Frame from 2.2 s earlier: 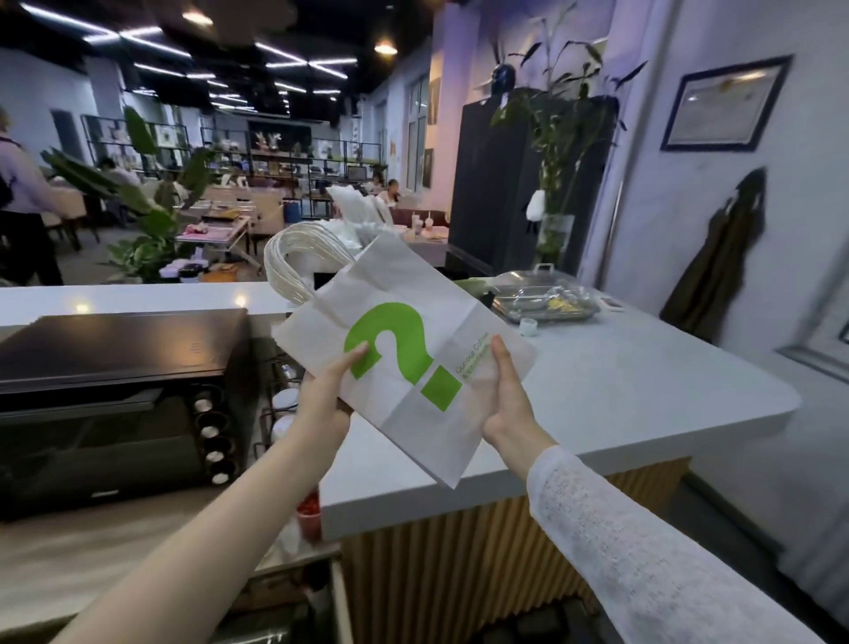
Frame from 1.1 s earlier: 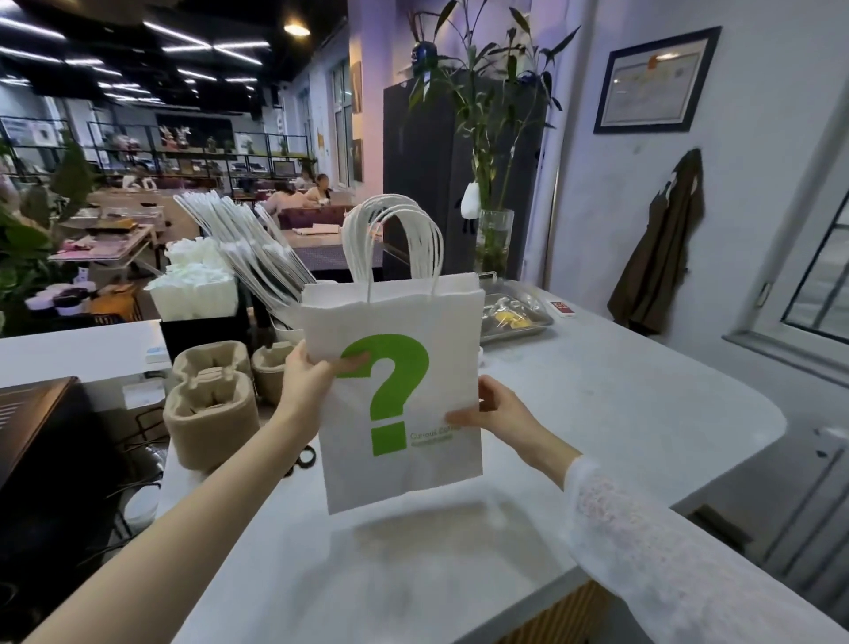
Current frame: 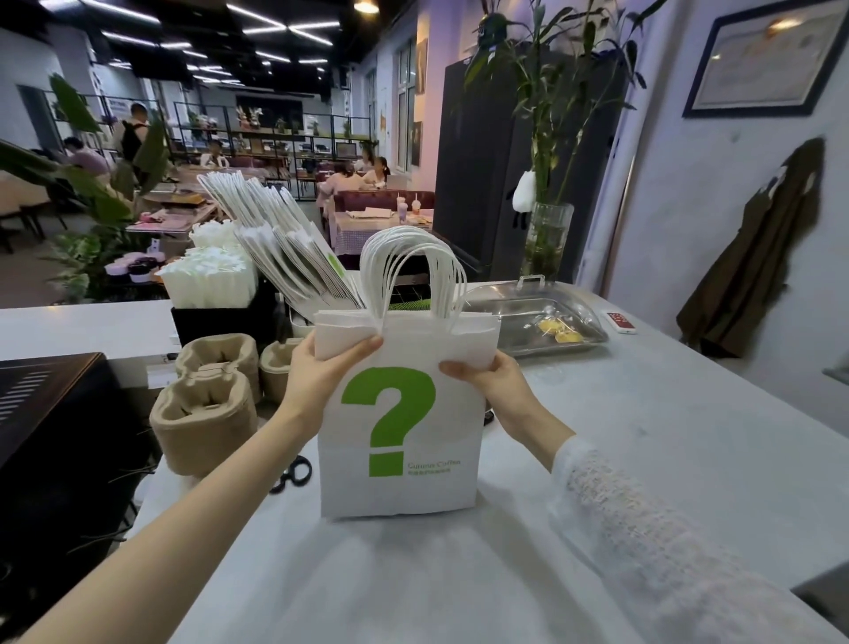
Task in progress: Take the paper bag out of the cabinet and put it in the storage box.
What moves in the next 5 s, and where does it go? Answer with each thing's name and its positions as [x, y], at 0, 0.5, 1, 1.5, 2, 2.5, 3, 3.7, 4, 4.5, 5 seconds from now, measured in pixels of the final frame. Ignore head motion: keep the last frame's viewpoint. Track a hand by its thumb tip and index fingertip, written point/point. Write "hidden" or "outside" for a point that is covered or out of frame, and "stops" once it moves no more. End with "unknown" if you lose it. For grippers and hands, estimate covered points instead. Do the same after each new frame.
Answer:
stack of white paper bags with green question mark: [402, 412] [408, 404] [408, 411] [410, 409] [411, 406] [410, 401] [398, 386] [367, 221] [350, 215] [330, 239] [323, 245]
left hand: [378, 344]/[360, 327] [388, 367]/[370, 337] [389, 334]/[364, 319] [385, 370]/[377, 324] [387, 369]/[372, 337] [380, 359]/[387, 316] [354, 352]/[351, 323] [324, 221]/[309, 214] [316, 219]/[298, 216] [313, 236]/[297, 234] [315, 232]/[299, 229]
right hand: [441, 368]/[448, 353] [445, 373]/[446, 352] [433, 332]/[445, 306] [435, 338]/[447, 307] [452, 474]/[446, 433] [453, 468]/[444, 438] [450, 447]/[442, 425] [440, 227]/[427, 232] [406, 226]/[399, 223] [370, 273]/[380, 271] [365, 286]/[364, 292]

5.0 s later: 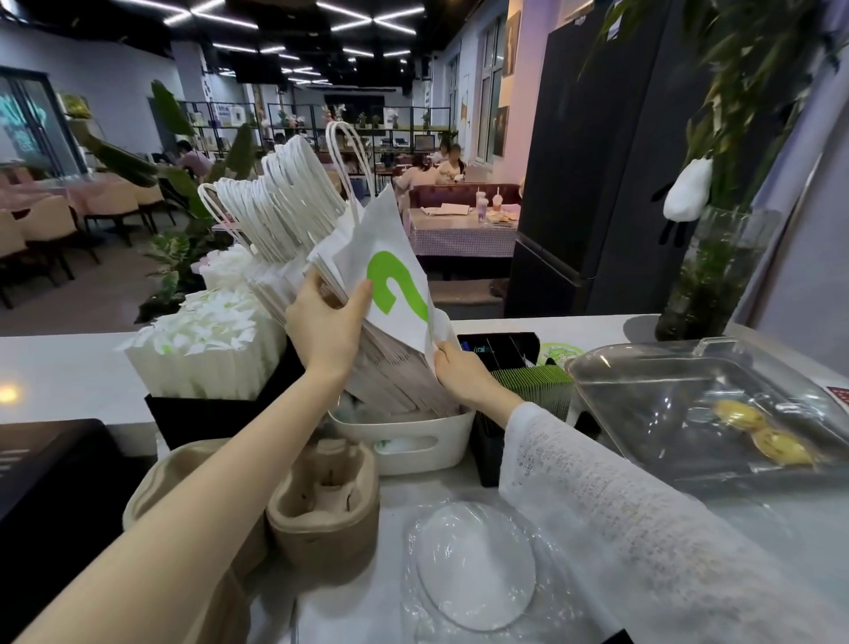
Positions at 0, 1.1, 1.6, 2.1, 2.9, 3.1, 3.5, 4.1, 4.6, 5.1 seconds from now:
stack of white paper bags with green question mark: [382, 289] [402, 306] [404, 308] [391, 305] [392, 310] [387, 310] [390, 308] [398, 313] [396, 310] [406, 306]
large bundle of white paper bags: [371, 372] [371, 372] [371, 372] [371, 372] [371, 372] [371, 372] [371, 372] [371, 372] [371, 372] [341, 323]
left hand: [367, 277]/[343, 270] [420, 353]/[400, 336] [419, 361]/[408, 370] [402, 407]/[401, 420] [409, 419]/[402, 433] [406, 420]/[400, 433] [411, 428]/[402, 433] [413, 431]/[406, 439] [357, 383]/[343, 386] [334, 345]/[292, 302]
right hand: [442, 350]/[441, 353] [434, 380]/[443, 344] [414, 380]/[444, 308] [388, 370]/[424, 300] [395, 389]/[431, 316] [390, 380]/[426, 303] [387, 370]/[423, 302] [402, 388]/[434, 306] [403, 377]/[435, 307] [417, 360]/[438, 290]

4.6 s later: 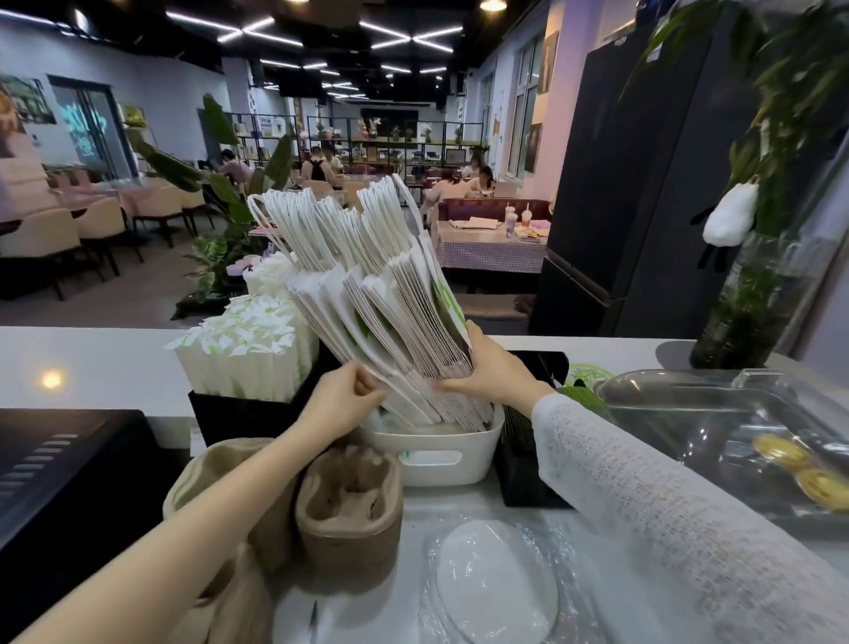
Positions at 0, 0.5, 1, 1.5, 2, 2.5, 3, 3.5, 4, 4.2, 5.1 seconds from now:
stack of white paper bags with green question mark: [427, 323] [436, 320] [471, 327] [479, 321] [467, 331] [464, 328] [437, 333] stops
large bundle of white paper bags: [361, 335] [380, 332] [420, 327] [434, 321] [410, 326] [404, 325] [377, 332] stops
left hand: [386, 392]/[372, 394] [366, 354]/[328, 310] [419, 348]/[385, 280] [433, 352]/[396, 271] [401, 364]/[395, 305] [404, 365]/[397, 343] [392, 421]/[365, 370] [390, 418]/[354, 358] [389, 419]/[357, 359] [391, 418]/[356, 360] [391, 419]/[361, 369]
right hand: [431, 389]/[465, 322] [445, 373]/[469, 305] [458, 360]/[475, 325] [454, 345]/[457, 344] [454, 395]/[472, 330] [457, 394]/[472, 330] [448, 394]/[467, 322] [479, 414]/[466, 333] [479, 413]/[471, 344] [475, 418]/[473, 349] [451, 303]/[447, 273]

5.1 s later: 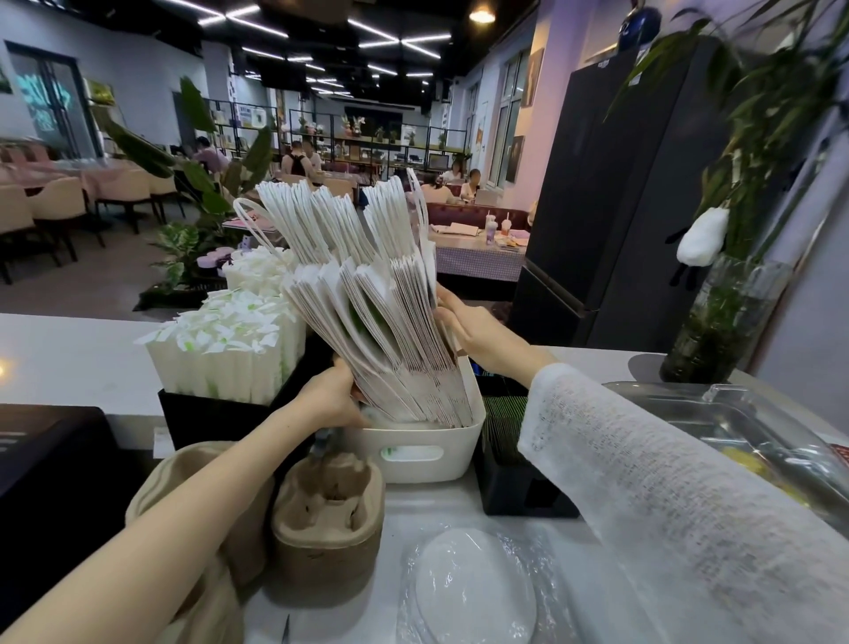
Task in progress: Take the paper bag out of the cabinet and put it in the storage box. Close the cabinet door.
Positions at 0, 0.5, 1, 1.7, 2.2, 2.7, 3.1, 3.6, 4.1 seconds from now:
left hand: [373, 424]/[344, 371] [375, 425]/[342, 369] [368, 422]/[349, 384] [411, 532]/[404, 499] outside outside unknown
right hand: [441, 309]/[437, 277] [467, 371]/[439, 308] [475, 405]/[458, 344] [522, 498]/[489, 449] outside/[437, 597] outside unknown

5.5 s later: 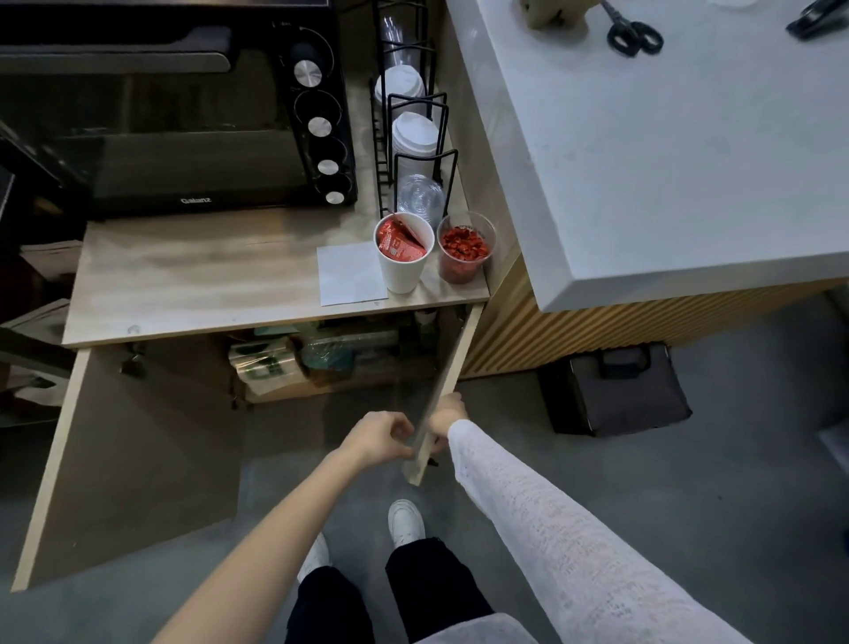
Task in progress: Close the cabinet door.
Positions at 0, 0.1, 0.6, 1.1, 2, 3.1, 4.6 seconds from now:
light wooden cabinet door: [440, 396] [435, 391] [408, 366] [405, 347] [412, 341] stops
light wooden cabinet door: [139, 451] [139, 451] [139, 451] [139, 451] [139, 451] [116, 451] [207, 393]
left hand: [414, 455]/[411, 433] [407, 452]/[401, 429] [332, 409]/[327, 394] [310, 359]/[317, 372] [280, 349]/[284, 342] [13, 515]/[7, 472] [231, 423]/[210, 416]
right hand: [433, 419]/[444, 404] [414, 415]/[429, 399] [368, 372]/[377, 366] [355, 341]/[354, 333] [331, 350]/[332, 344] [23, 555]/[68, 533] [248, 434]/[261, 428]

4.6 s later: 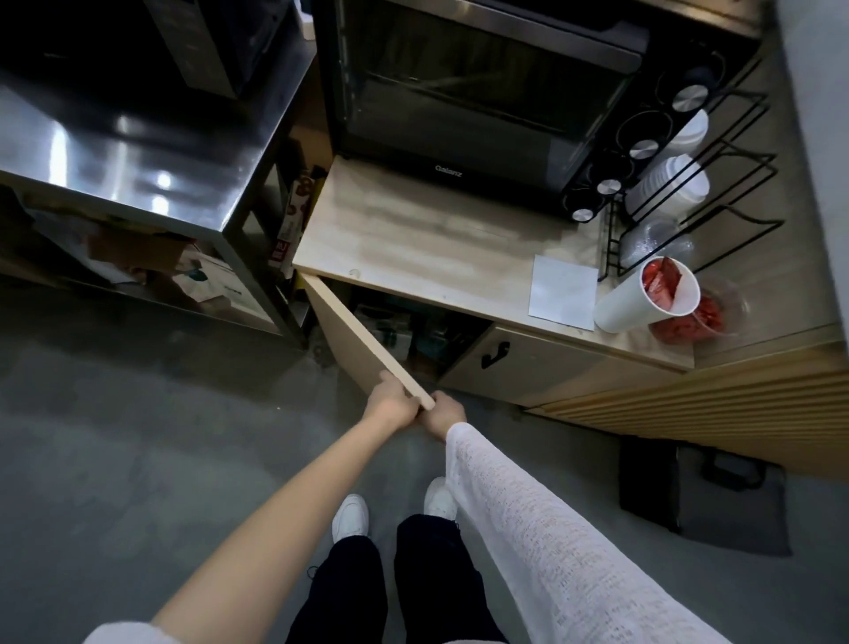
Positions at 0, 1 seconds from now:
light wooden cabinet door: [358, 348] [388, 323]
left hand: [417, 397]/[391, 381] [473, 339]/[472, 333]
right hand: [417, 411]/[423, 408] [481, 348]/[478, 338]

